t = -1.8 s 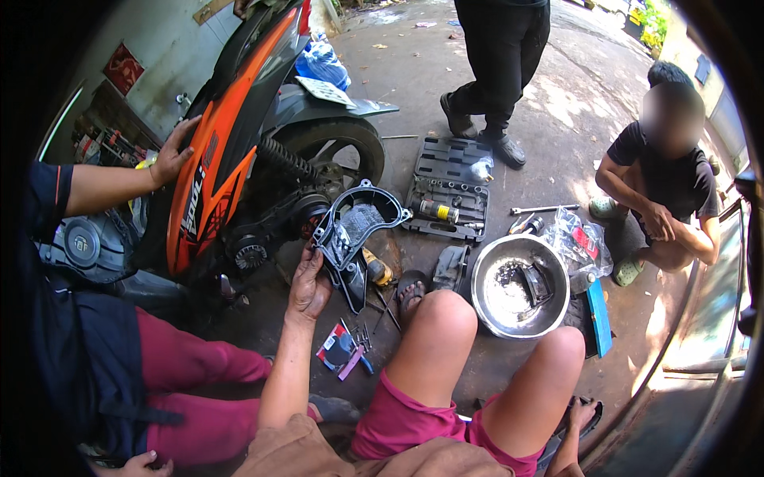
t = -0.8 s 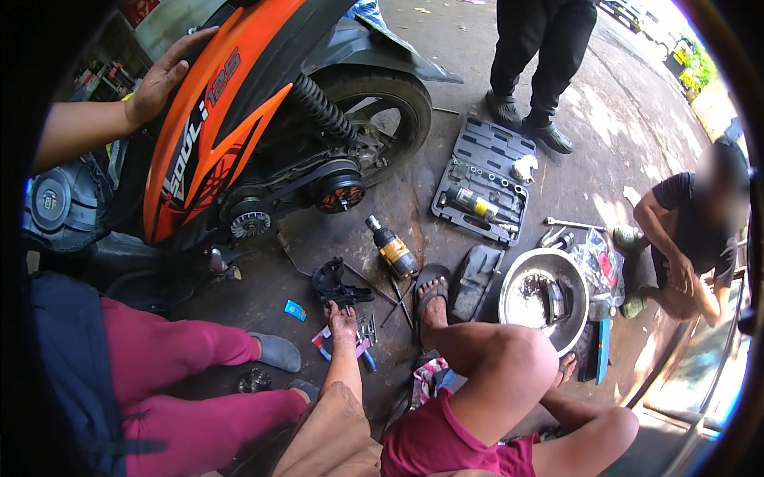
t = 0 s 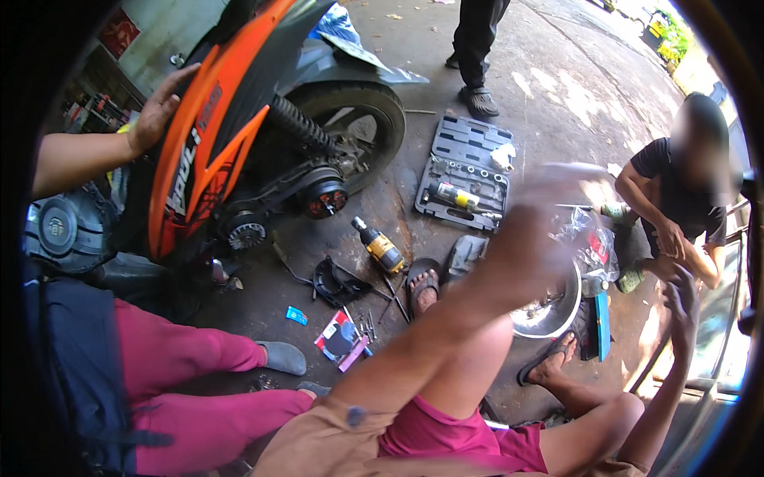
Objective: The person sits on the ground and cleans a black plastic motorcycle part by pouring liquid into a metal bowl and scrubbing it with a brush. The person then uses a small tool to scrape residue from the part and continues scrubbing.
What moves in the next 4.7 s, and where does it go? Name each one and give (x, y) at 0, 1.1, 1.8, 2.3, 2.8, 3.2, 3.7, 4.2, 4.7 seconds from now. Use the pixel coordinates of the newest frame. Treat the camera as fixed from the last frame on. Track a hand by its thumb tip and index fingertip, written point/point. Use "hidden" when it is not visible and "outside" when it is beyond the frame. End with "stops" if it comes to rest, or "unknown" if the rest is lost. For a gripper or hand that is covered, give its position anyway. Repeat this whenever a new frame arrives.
dark gray oblong air box cover: (466, 256) (466, 256) (466, 256) (466, 256) (466, 256) (466, 256) (466, 256) (466, 256) (463, 272)
left hand: (585, 227)/(588, 179) (566, 285)/(570, 267) (575, 294)/(580, 275) (566, 289)/(577, 262) (559, 283)/(565, 254) (560, 279)/(568, 249) (553, 260)/(561, 231) (552, 253)/(561, 222) (468, 275)/(437, 244)
right hand: (670, 293)/(673, 277) (580, 314)/(582, 285) (582, 319)/(586, 292) (568, 312)/(575, 290) (561, 310)/(569, 290) (558, 307)/(564, 286) (580, 294)/(588, 273) (606, 299)/(613, 276) (574, 328)/(575, 315)

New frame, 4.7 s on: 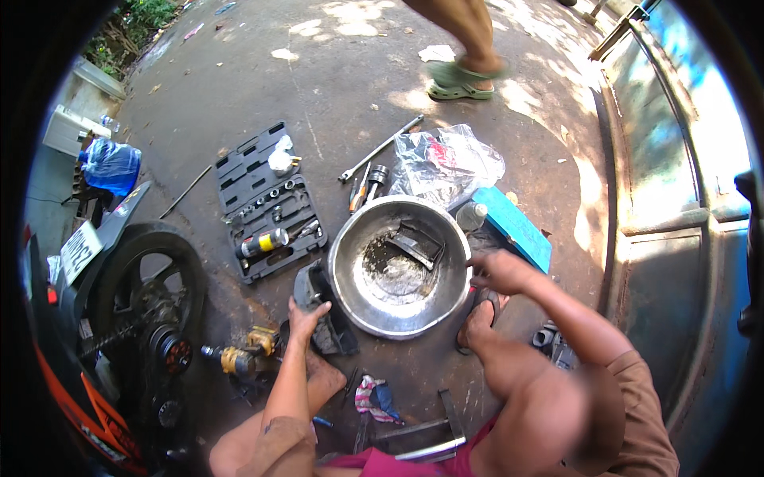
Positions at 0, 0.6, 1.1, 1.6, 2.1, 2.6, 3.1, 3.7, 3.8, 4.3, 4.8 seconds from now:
dark gray oblong air box cover: (322, 308) (320, 310) (322, 311) (316, 304) (363, 282) (370, 291) (299, 318) (322, 304) stops
small cleaning brush: hidden (421, 276) (395, 258) (425, 269) stops
left hand: (329, 306)/(288, 295) (322, 309)/(290, 298) (318, 307)/(283, 292) (288, 309)/(287, 289) (336, 279)/(323, 258) (346, 294)/(324, 269) (274, 315)/(255, 313) (309, 311)/(281, 298) (302, 314)/(283, 304) (275, 305)/(271, 279) (254, 398)/(266, 403)
right hand: (474, 286)/(469, 266) (434, 281)/(435, 276) (409, 265)/(408, 263) (469, 259)/(475, 252) (484, 244)/(498, 236) (476, 247)/(494, 232) (479, 250)/(487, 244) (499, 250)/(505, 245) (516, 256)/(520, 253) (516, 266)/(517, 261) (508, 276)/(507, 270)

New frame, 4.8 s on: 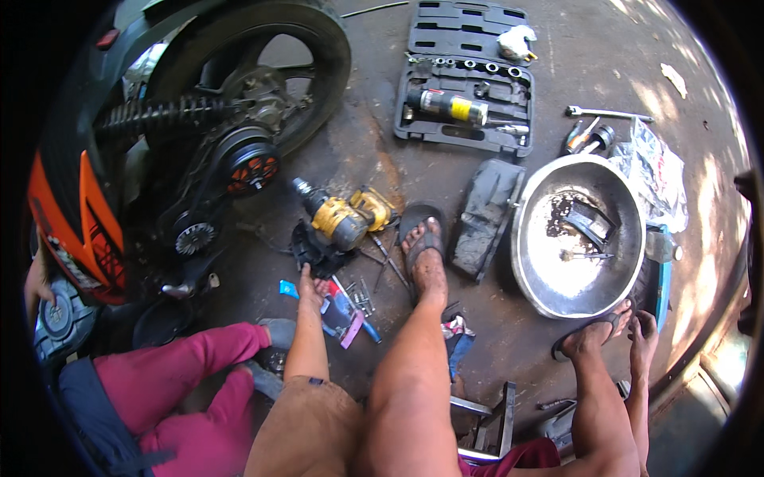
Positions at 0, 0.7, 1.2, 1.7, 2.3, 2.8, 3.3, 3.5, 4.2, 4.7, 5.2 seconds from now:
black plastic housing with round opening: (318, 250) (437, 213) (584, 174) (589, 209) (588, 207) (579, 211) (581, 220) (581, 221) (587, 226) (573, 226) (548, 243)
clear plastic bottle: (660, 247) (660, 247) (664, 254) (603, 347) (605, 325) (617, 319) (630, 301) (628, 304) (631, 299) (659, 273) (649, 282)
left hand: (305, 261)/(312, 271) (258, 178)/(280, 169) (586, 172)/(595, 179) (595, 228)/(590, 197) (595, 232)/(586, 198) (583, 238)/(566, 198) (588, 239)/(588, 191) (586, 239)/(588, 191) (592, 244)/(598, 195) (580, 235)/(583, 187) (555, 247)/(541, 212)
right hand: (636, 319)/(637, 313) (621, 262)/(657, 258) (659, 260)/(672, 257) (612, 306)/(597, 299) (609, 288)/(608, 279) (617, 280)/(620, 273) (629, 268)/(632, 256) (626, 272)/(629, 267) (628, 267)/(633, 265) (656, 277)/(670, 269) (642, 285)/(660, 280)

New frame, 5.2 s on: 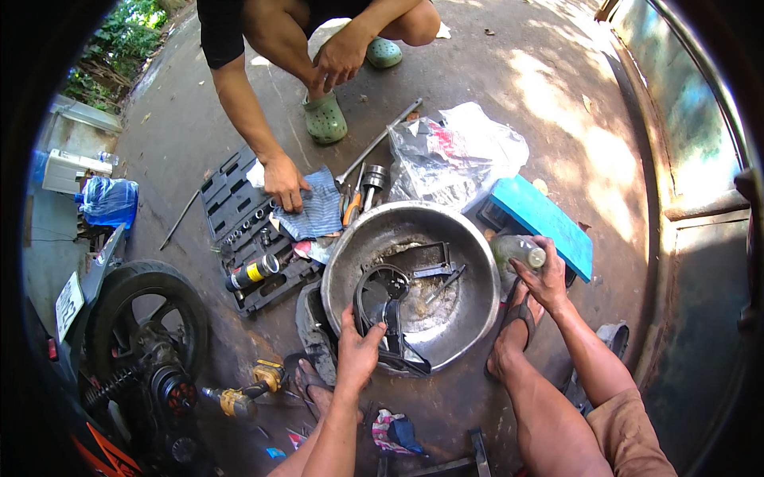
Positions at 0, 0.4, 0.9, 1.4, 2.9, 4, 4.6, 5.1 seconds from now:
black plastic housing with round opening: (387, 316) (366, 318) (371, 324) (367, 322) (380, 322) (397, 344) stops
clear plastic bottle: (517, 253) (503, 224) (473, 200) stops
small cleaning brush: (444, 285) (444, 285) (444, 285) (435, 298) (397, 297) (390, 312) stops
left hand: (380, 324)/(355, 302) (359, 328)/(329, 302) (363, 336)/(338, 314) (358, 330)/(332, 307) (376, 334)/(346, 297) (384, 337)/(364, 306) (383, 336)/(362, 304) (381, 336)/(370, 307)
right hand: (514, 261)/(530, 237) (499, 239)/(515, 216) (470, 214)/(486, 192) (450, 290)/(449, 285) (421, 297)/(412, 295) (415, 304)/(421, 306) (411, 302)/(419, 303) (405, 315)/(410, 313)

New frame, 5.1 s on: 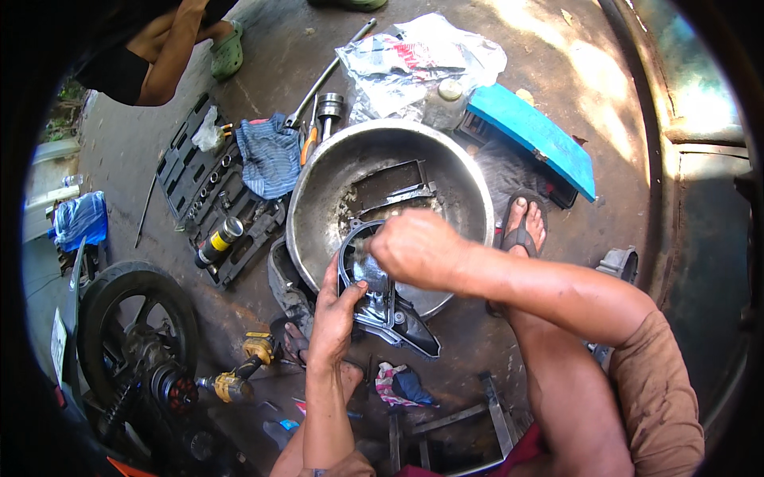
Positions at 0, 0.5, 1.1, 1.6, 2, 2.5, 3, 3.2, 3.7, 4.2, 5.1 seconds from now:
black plastic housing with round opening: (380, 290) (382, 297) (384, 293) (386, 295) (382, 286) (385, 280) (377, 271) (378, 275) (375, 277) (355, 253) (342, 261)
small cleaning brush: (363, 253) (361, 262) (358, 256) (362, 251) (361, 266) (366, 265) (373, 282) (368, 253) (361, 284) (370, 295) (416, 266)
left hand: (360, 285)/(345, 253) (365, 284)/(349, 253) (363, 285)/(349, 255) (368, 284)/(354, 255) (367, 288)/(347, 253) (393, 305)/(347, 246) (387, 304)/(330, 242) (389, 307)/(336, 243) (353, 286)/(329, 246) (336, 276)/(328, 265) (323, 282)/(295, 271)
right hand: (383, 256)/(389, 253) (384, 269)/(385, 265) (386, 266)/(392, 267) (394, 257)/(395, 253) (388, 276)/(391, 273) (405, 279)/(408, 277) (411, 285)/(417, 281) (403, 274)/(412, 267) (400, 279)/(405, 269) (404, 315)/(414, 313) (446, 278)/(445, 276)

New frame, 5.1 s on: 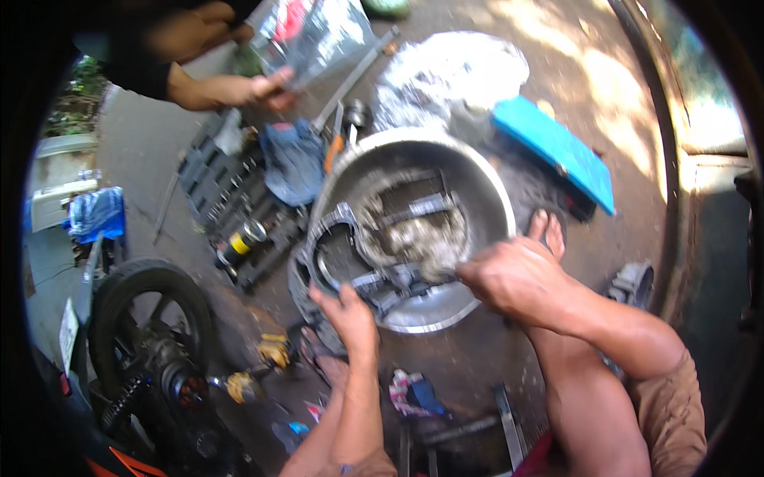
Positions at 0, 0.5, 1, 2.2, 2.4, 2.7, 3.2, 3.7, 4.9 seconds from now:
black plastic housing with round opening: (364, 268) (374, 266) (372, 268) (357, 265) (365, 257) (385, 251) (421, 237) (394, 221) (369, 245)
small cleaning brush: (439, 275) (434, 279) (452, 283) (445, 286) (405, 301) hidden hidden hidden (434, 229)
left hand: (344, 288)/(316, 276) (351, 287)/(325, 273) (357, 286)/(327, 271) (339, 291)/(299, 267) (354, 287)/(311, 259) (384, 270)/(347, 257) (417, 257)/(370, 245) (391, 245)/(347, 234) (353, 254)/(345, 242)
right hand: (468, 288)/(467, 286) (469, 288)/(467, 280) (478, 287)/(476, 276) (482, 291)/(485, 284) (444, 307)/(435, 294) (446, 304)/(433, 295) (425, 269)/(417, 256) (342, 279)/(341, 254) (450, 231)/(444, 219)

